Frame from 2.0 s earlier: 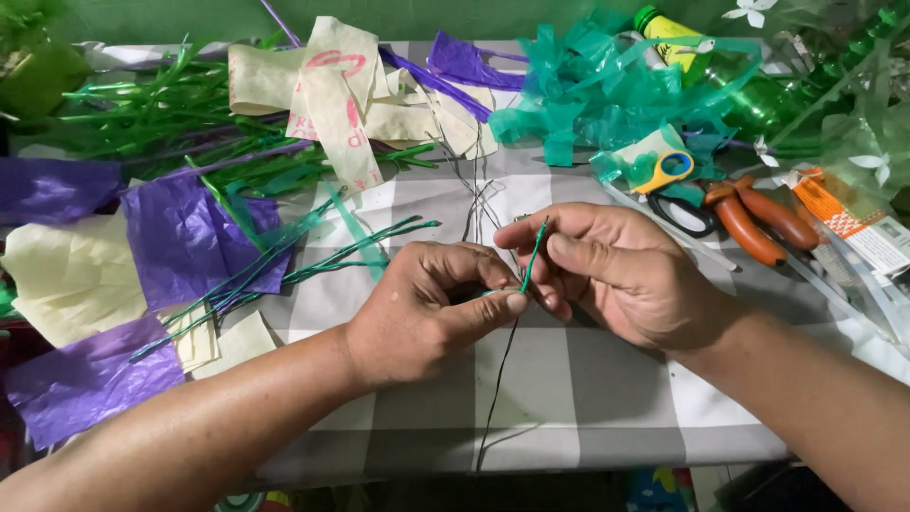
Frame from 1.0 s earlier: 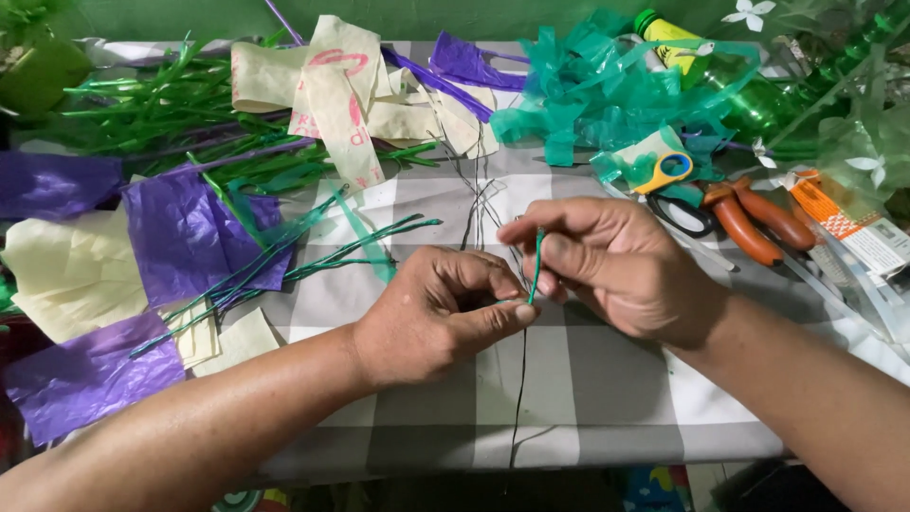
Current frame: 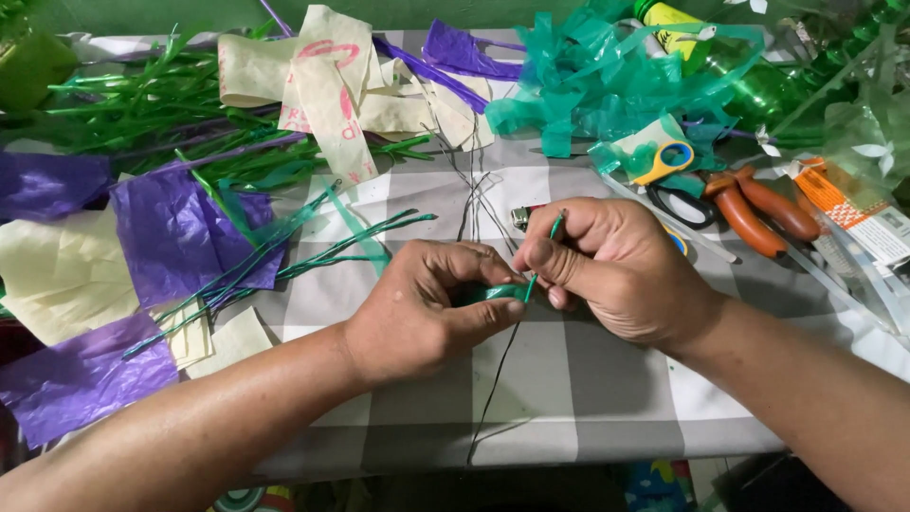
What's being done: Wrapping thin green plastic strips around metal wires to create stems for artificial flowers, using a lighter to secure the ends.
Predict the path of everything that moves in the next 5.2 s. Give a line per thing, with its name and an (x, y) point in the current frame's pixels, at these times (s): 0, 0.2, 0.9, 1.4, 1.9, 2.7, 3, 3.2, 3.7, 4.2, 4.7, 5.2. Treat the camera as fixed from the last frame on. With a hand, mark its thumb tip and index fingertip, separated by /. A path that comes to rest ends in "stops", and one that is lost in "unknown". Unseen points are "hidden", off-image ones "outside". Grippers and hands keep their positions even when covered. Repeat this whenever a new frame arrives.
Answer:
thin green plastic strip: (498, 292) (500, 292) (490, 283) (496, 289) (501, 295) (502, 294) (507, 288) (507, 282) (499, 290) (523, 284) (473, 293) (472, 283)
left hand: (520, 302)/(527, 301) (518, 302)/(518, 306) (524, 292)/(511, 308) (525, 299)/(520, 308) (530, 305)/(508, 319) (527, 303)/(505, 316) (525, 298)/(502, 318) (523, 296)/(509, 314) (528, 301)/(498, 313) (511, 286)/(524, 241) (518, 301)/(521, 223) (517, 295)/(523, 220)
right hand: (525, 247)/(525, 269) (523, 251)/(525, 272) (531, 250)/(511, 257) (526, 249)/(508, 269) (533, 240)/(526, 259) (515, 254)/(542, 277) (528, 238)/(540, 268) (524, 256)/(510, 264) (511, 249)/(548, 278) (515, 247)/(555, 273) (510, 257)/(536, 281) (511, 251)/(517, 269)

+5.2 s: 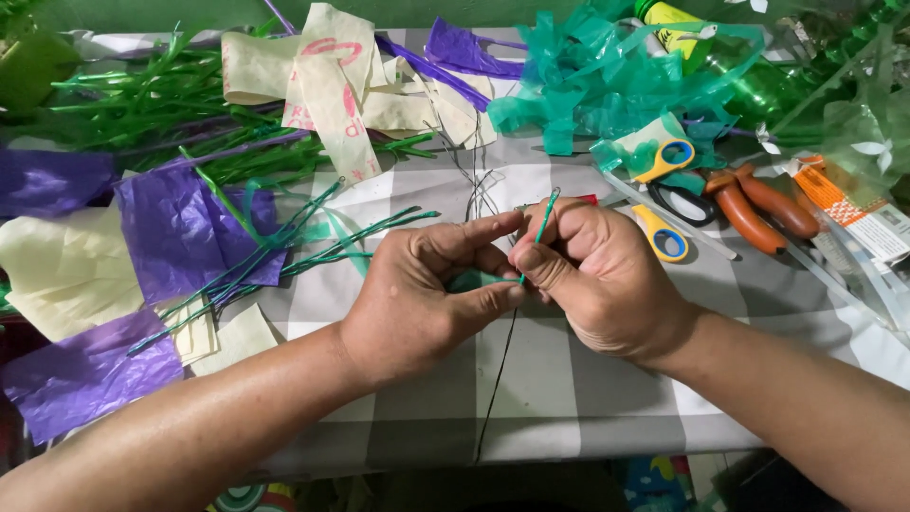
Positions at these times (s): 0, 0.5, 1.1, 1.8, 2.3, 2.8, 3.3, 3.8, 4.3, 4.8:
thin metal wire with green-wrapped tip: (515, 314) (511, 312) (509, 303) (549, 264) (513, 304) (507, 300) (519, 321) (483, 272) (453, 265) (454, 266)
thin green plastic strip: (476, 280) (477, 278) (471, 274) (471, 221) (374, 188) (372, 192) (390, 201) (382, 193) (414, 229) (422, 233)
red lighter: (569, 201) (569, 201) (569, 201) (569, 201) (569, 201) (569, 201) (569, 201) (569, 201) (548, 219) (505, 223)
left hand: (521, 293)/(527, 218) (516, 286)/(514, 215) (509, 282)/(505, 207) (364, 201)/outside (502, 279)/(521, 217) (513, 275)/(494, 290) (524, 298)/(518, 315) (482, 247)/(482, 259) (461, 222)/(460, 244) (466, 223)/(470, 223)
right hand: (515, 249)/(521, 267) (515, 245)/(534, 268) (516, 260)/(523, 264) (558, 200)/(568, 222) (514, 256)/(529, 277) (512, 251)/(521, 266) (535, 233)/(522, 231) (593, 162)/(571, 168) (553, 244)/(557, 209) (540, 212)/(520, 236)

